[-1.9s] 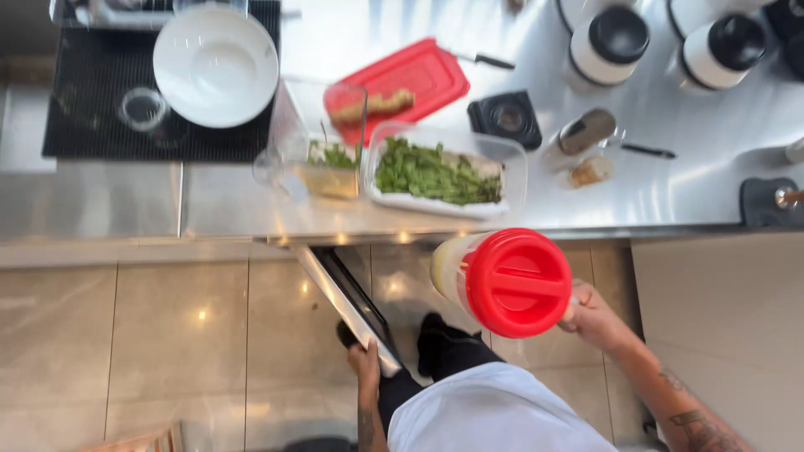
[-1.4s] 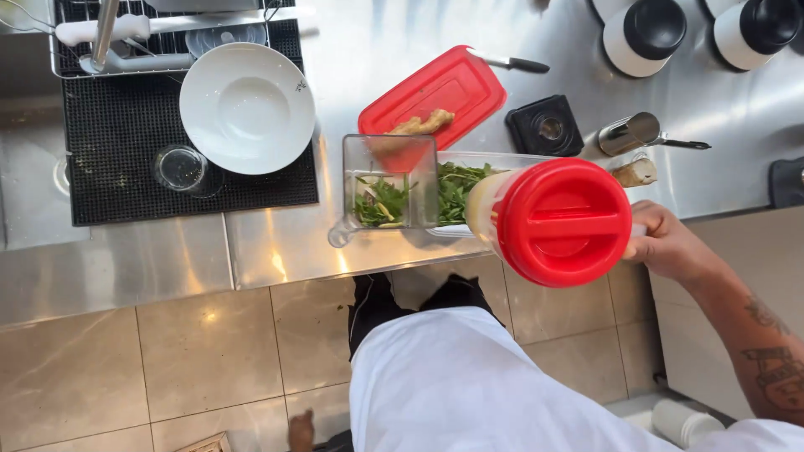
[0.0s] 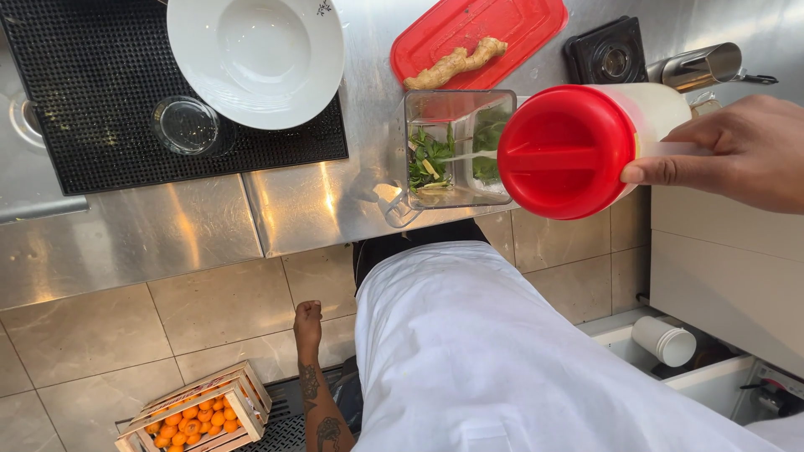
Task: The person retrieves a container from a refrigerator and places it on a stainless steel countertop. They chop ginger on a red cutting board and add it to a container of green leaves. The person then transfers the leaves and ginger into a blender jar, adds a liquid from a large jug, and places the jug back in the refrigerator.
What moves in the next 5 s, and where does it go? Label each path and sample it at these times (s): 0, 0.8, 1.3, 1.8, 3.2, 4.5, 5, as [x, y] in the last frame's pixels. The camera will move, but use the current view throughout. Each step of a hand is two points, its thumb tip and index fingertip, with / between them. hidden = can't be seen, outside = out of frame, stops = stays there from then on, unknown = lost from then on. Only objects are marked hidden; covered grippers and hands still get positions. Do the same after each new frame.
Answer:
plastic jug with red lid: [593, 147] [594, 137] [581, 114] [582, 114] [557, 110] [625, 11] outside
left hand: [315, 303]/[318, 304] [321, 304]/[323, 307] [327, 323]/[331, 325] [326, 310]/[329, 311] [320, 320]/[324, 320] [124, 63]/[135, 74] outside
right hand: [629, 173]/[733, 165] [604, 177]/[722, 167] [582, 161]/[694, 149] [579, 169]/[690, 152] [536, 184]/[585, 147] [733, 28]/[730, 14] outside

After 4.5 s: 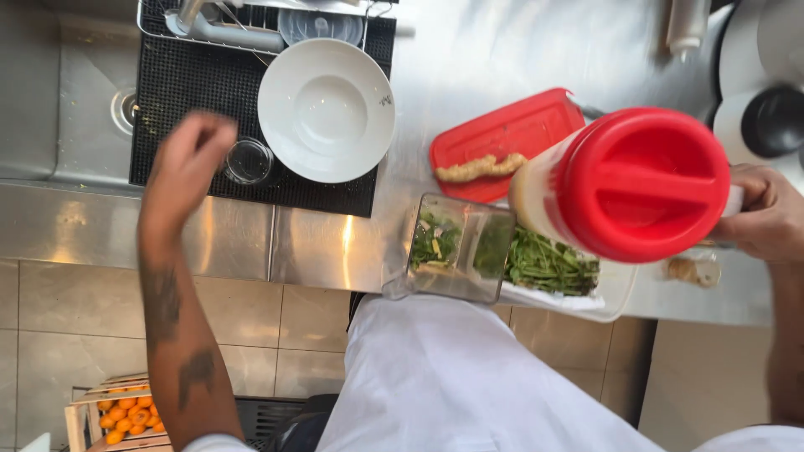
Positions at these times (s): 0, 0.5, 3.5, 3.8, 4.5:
plastic jug with red lid: [622, 188] [540, 33] [534, 37] stops
left hand: [229, 130]/[233, 136] outside outside [185, 318]/[192, 352] outside/[792, 433]
right hand: [697, 235]/[698, 222] [573, 85]/[585, 89] unknown

